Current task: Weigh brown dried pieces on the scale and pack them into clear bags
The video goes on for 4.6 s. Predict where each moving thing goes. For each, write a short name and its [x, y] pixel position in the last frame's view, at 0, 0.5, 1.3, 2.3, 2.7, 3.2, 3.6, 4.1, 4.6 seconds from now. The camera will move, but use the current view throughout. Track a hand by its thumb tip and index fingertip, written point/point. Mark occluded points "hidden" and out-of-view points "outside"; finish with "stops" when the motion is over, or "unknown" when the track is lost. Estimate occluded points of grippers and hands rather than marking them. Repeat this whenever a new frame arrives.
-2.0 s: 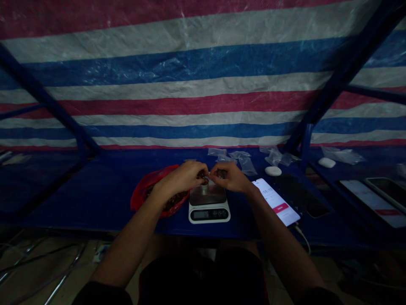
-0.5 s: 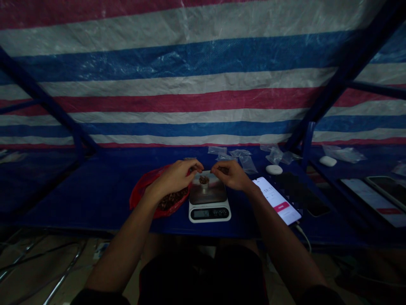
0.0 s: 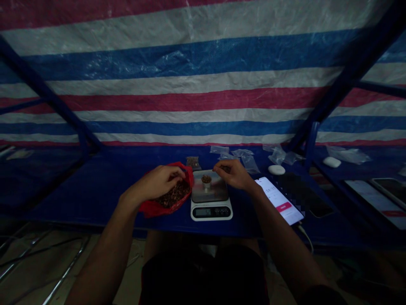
small clear zip bag: [228, 157] [228, 157] [228, 157] [228, 160] [199, 164] [189, 183] [184, 194] [185, 195] [190, 188]
left hand: [181, 179]/[187, 179] [177, 193]/[182, 191] [176, 190]/[181, 191] [196, 180]/[200, 173] [196, 170]/[194, 154] [194, 195]/[190, 166] [189, 200]/[189, 185] [194, 202]/[192, 184] [200, 195]/[196, 182]
right hand: [214, 170]/[214, 175] [218, 198]/[217, 199] [216, 167]/[213, 168] [232, 169]/[227, 157] [210, 176]/[202, 157] [199, 193]/[192, 167] [213, 179]/[211, 164] [209, 187]/[206, 176] [203, 191]/[194, 182]

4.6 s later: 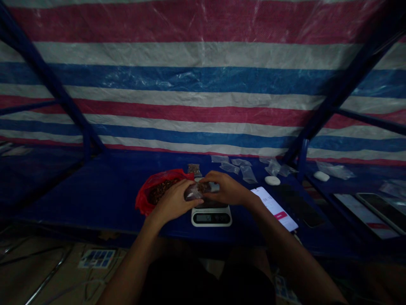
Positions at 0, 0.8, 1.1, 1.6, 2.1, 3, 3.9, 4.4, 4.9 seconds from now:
small clear cup: [203, 187] [201, 178] [210, 174] [210, 181] [210, 188] stops
small clear zip bag: [193, 193] [197, 184] [200, 182] [202, 188] [220, 174] [197, 167] stops
left hand: [202, 200]/[198, 187] [207, 188]/[204, 175] [203, 187]/[203, 173] [208, 192]/[202, 167] [193, 183]/[193, 176] [183, 190]/[188, 192] [211, 182]/[215, 180] [202, 182]/[207, 183] unknown
right hand: [205, 196]/[197, 187] [204, 184]/[195, 178] [213, 183]/[202, 169] [210, 191]/[206, 184] [227, 168]/[225, 170] [217, 162]/[218, 171] [210, 190]/[209, 183] stops

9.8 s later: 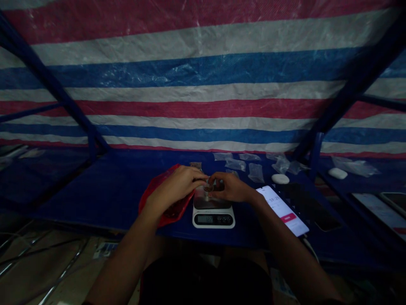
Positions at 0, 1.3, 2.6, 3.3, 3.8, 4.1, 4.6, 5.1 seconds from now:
left hand: [205, 183]/[211, 182] [213, 179]/[217, 179] [166, 196]/[174, 193] [176, 191]/[181, 191] [176, 192]/[182, 192] [177, 195]/[183, 192] [174, 192]/[180, 192] [206, 185]/[211, 187]

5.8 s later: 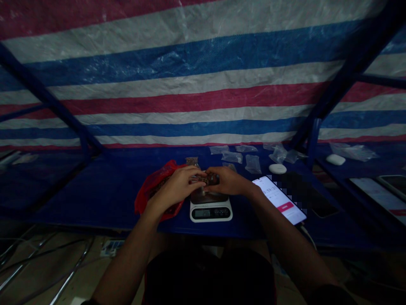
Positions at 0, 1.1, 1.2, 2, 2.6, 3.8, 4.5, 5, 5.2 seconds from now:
small clear zip bag: [229, 167] hidden hidden [230, 171] [229, 152] [184, 194] stops
left hand: [204, 182]/[208, 177] [197, 179]/[204, 174] [197, 180]/[203, 173] [190, 184]/[195, 181] [196, 182]/[201, 177] [191, 200]/[191, 181] [191, 200]/[190, 181] [192, 200]/[191, 180] [194, 199]/[190, 178]
right hand: [205, 190]/[205, 182] [209, 175]/[208, 177] [205, 178]/[204, 180] [233, 178]/[231, 169] [233, 158]/[231, 157] [216, 189]/[213, 191] [207, 179]/[199, 175] [203, 190]/[199, 182] [201, 191]/[195, 184]

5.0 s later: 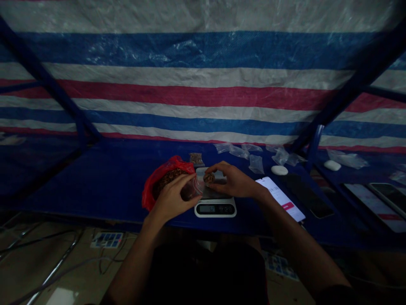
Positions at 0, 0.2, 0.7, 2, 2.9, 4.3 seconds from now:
small clear cup: [209, 180] [205, 181] [198, 180] hidden hidden hidden
small clear zip bag: [192, 188] [192, 187] [191, 184] [194, 192] [198, 190] [189, 180]
left hand: [199, 195]/[197, 175] [201, 194]/[197, 173] [200, 191]/[194, 168] [204, 193]/[192, 160] [191, 181]/[190, 181] [183, 168]/[185, 171]
right hand: [211, 186]/[206, 178] [209, 187]/[202, 179] [203, 187]/[191, 183] [204, 189]/[203, 187] [210, 186]/[210, 187] [201, 171]/[200, 168]

